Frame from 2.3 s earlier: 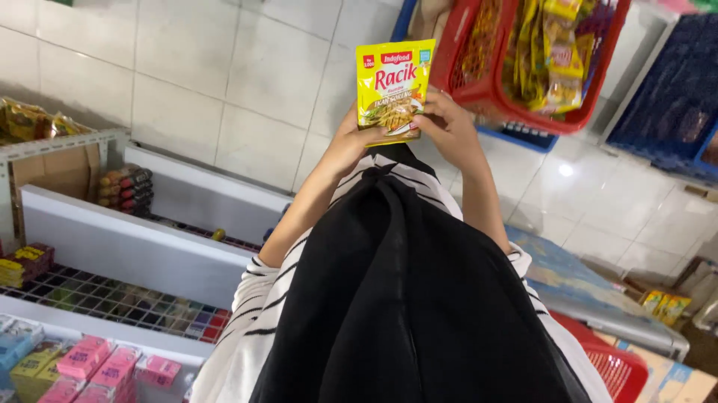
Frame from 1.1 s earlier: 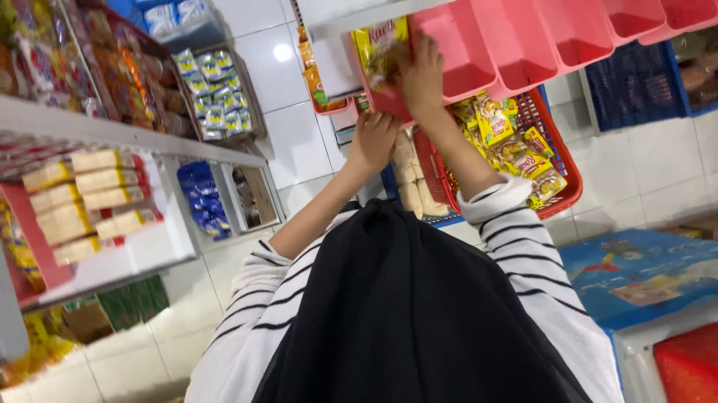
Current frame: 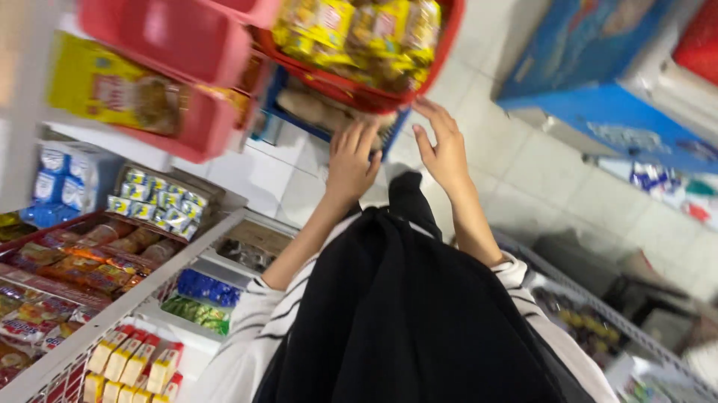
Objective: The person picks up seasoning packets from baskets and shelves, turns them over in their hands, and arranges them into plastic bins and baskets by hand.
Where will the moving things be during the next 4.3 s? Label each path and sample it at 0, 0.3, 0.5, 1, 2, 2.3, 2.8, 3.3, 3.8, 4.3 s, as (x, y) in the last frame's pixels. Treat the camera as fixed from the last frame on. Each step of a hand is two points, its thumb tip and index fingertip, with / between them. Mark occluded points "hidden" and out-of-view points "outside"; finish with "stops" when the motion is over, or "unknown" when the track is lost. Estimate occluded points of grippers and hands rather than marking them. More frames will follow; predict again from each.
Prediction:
yellow Racik seasoning packet: hidden hidden hidden hidden outside outside outside (611, 71) (445, 154) (266, 153)
left hand: (380, 154)/(375, 121) (476, 143)/(483, 107) (573, 142)/(594, 108) (697, 147)/outside outside outside outside (602, 88)/(596, 77) (434, 178)/(439, 158) (289, 186)/(271, 178)
right hand: (415, 126)/(414, 105) (536, 140)/(544, 116) (636, 160)/(658, 137) outside outside outside outside (664, 49)/outside (481, 147)/(467, 116) (296, 159)/(269, 118)

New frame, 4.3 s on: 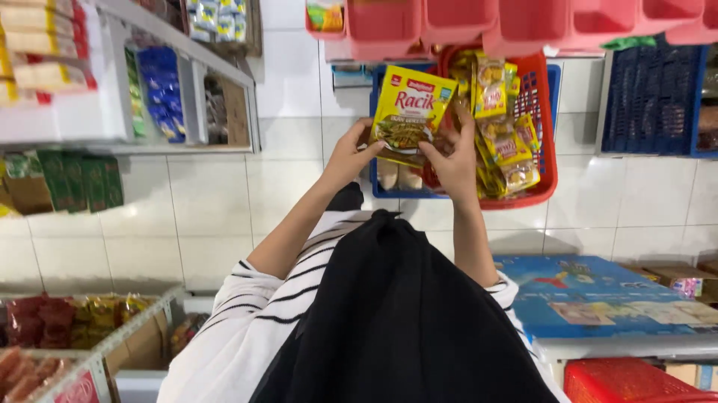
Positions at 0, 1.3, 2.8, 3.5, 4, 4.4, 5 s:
yellow Racik seasoning packet: (411, 112) outside hidden hidden hidden hidden hidden
yellow Racik seasoning packet: hidden hidden hidden outside outside outside (591, 388)
left hand: (383, 144)/(382, 124) outside outside outside outside outside (567, 388)/(577, 385)
right hand: (424, 143)/(451, 105) (426, 76)/(429, 46) outside outside outside outside outside

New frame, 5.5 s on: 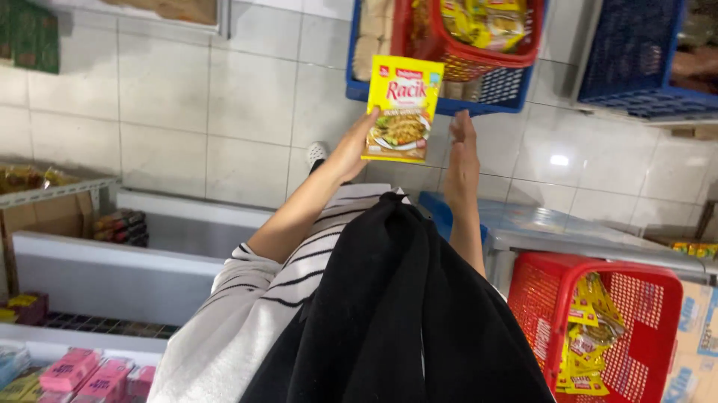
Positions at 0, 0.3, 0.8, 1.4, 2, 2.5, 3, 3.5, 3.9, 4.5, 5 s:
yellow Racik seasoning packet: (402, 109) (313, 55) outside outside outside outside outside outside outside hidden hidden
yellow Racik seasoning packet: hidden hidden hidden hidden hidden hidden hidden hidden hidden (657, 315) (602, 317)
left hand: (374, 113)/(393, 110) (303, 102)/(307, 60) (217, 12)/outside outside outside outside outside (396, 96)/(438, 92) (432, 200)/(465, 205) (596, 264)/(618, 276) (583, 295)/(597, 305)
right hand: (459, 143)/(465, 115) (339, 101)/(347, 70) (275, 27)/outside outside outside outside outside (409, 136)/(435, 147) (428, 221)/(449, 232) (598, 291)/(618, 302) (580, 310)/(582, 317)

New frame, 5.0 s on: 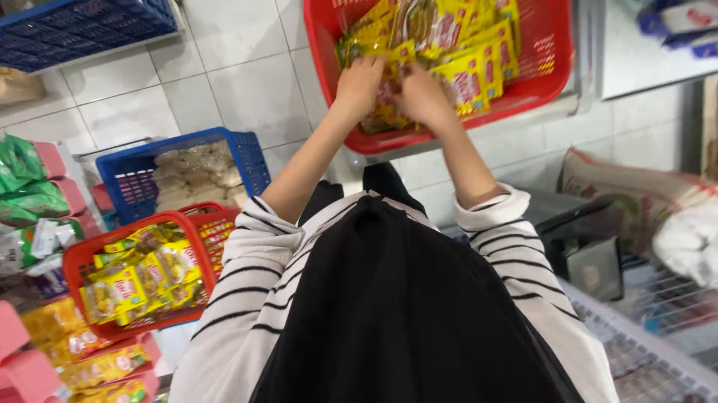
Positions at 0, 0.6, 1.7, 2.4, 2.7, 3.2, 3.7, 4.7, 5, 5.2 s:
yellow Racik seasoning packet: (392, 74) (390, 71) outside outside outside outside outside outside stops
left hand: (375, 89)/(380, 65) (366, 73)/(371, 62) outside/(272, 402) outside outside outside outside outside outside (211, 390)/(195, 378)
right hand: (393, 98)/(401, 84) (435, 92)/(439, 33) outside/(250, 395) outside outside outside outside outside outside (226, 379)/(222, 363)

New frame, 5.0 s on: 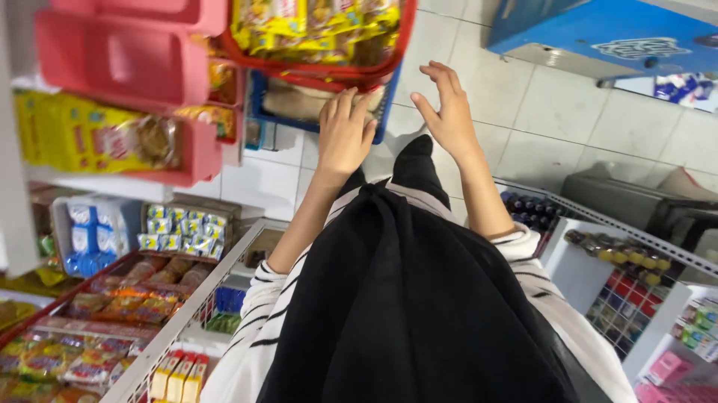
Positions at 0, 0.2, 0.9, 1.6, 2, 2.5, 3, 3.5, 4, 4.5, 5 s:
yellow Racik seasoning packet: hidden hidden hidden outside outside outside outside outside outside (530, 122) (416, 185)
left hand: (374, 124)/(369, 93) (445, 92)/(444, 62) outside outside outside outside outside outside outside (523, 169)/(523, 132) (448, 228)/(432, 218)
right hand: (413, 96)/(423, 69) (493, 73)/(508, 46) outside outside outside outside outside outside outside (615, 76)/(564, 77) (458, 185)/(431, 172)

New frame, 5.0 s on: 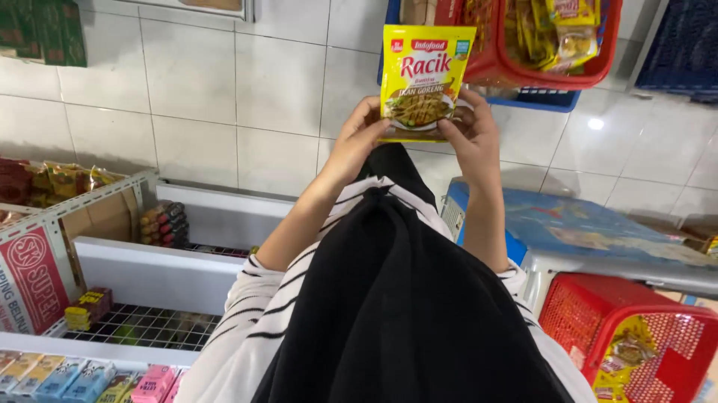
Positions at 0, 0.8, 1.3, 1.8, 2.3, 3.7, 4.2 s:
yellow Racik seasoning packet: (424, 81) outside outside outside outside hidden hidden
left hand: (387, 120)/(394, 101) outside outside outside outside (675, 351)/(691, 359) (615, 357)/(623, 362)
right hand: (442, 122)/(456, 88) outside outside outside (536, 36)/(569, 33) outside (598, 384)/(610, 392)

